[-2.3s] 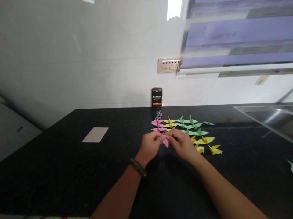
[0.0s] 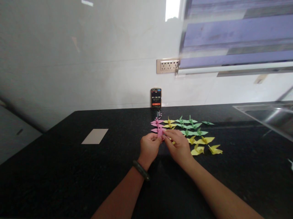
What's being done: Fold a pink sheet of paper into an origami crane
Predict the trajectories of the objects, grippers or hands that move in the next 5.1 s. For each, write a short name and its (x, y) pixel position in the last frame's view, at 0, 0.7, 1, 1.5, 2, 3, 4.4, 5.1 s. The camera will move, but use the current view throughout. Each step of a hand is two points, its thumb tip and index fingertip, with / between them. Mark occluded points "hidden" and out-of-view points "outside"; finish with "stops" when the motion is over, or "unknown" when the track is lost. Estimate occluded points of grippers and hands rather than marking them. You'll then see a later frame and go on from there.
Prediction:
pink origami paper crane, partly folded: (160, 133) (164, 133) (164, 134) (163, 135) (163, 136) (162, 134) (165, 139) (163, 137)
left hand: (163, 136)/(163, 138) (167, 136)/(166, 141) (167, 138)/(168, 141) (162, 133)/(166, 138) (165, 136)/(165, 141) (164, 136)/(166, 133) (167, 140)/(168, 142) (164, 135)/(164, 140)
right hand: (165, 137)/(161, 134) (166, 137)/(165, 138) (167, 137)/(163, 137) (168, 139)/(163, 141) (165, 137)/(165, 138) (166, 133)/(166, 133) (168, 138)/(165, 140) (167, 136)/(165, 135)

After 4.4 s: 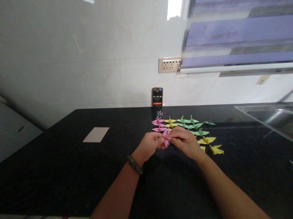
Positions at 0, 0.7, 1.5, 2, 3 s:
left hand: (168, 139)/(169, 142) (165, 134)/(166, 139) (164, 134)/(165, 138) (169, 136)/(168, 136) (167, 135)/(168, 140)

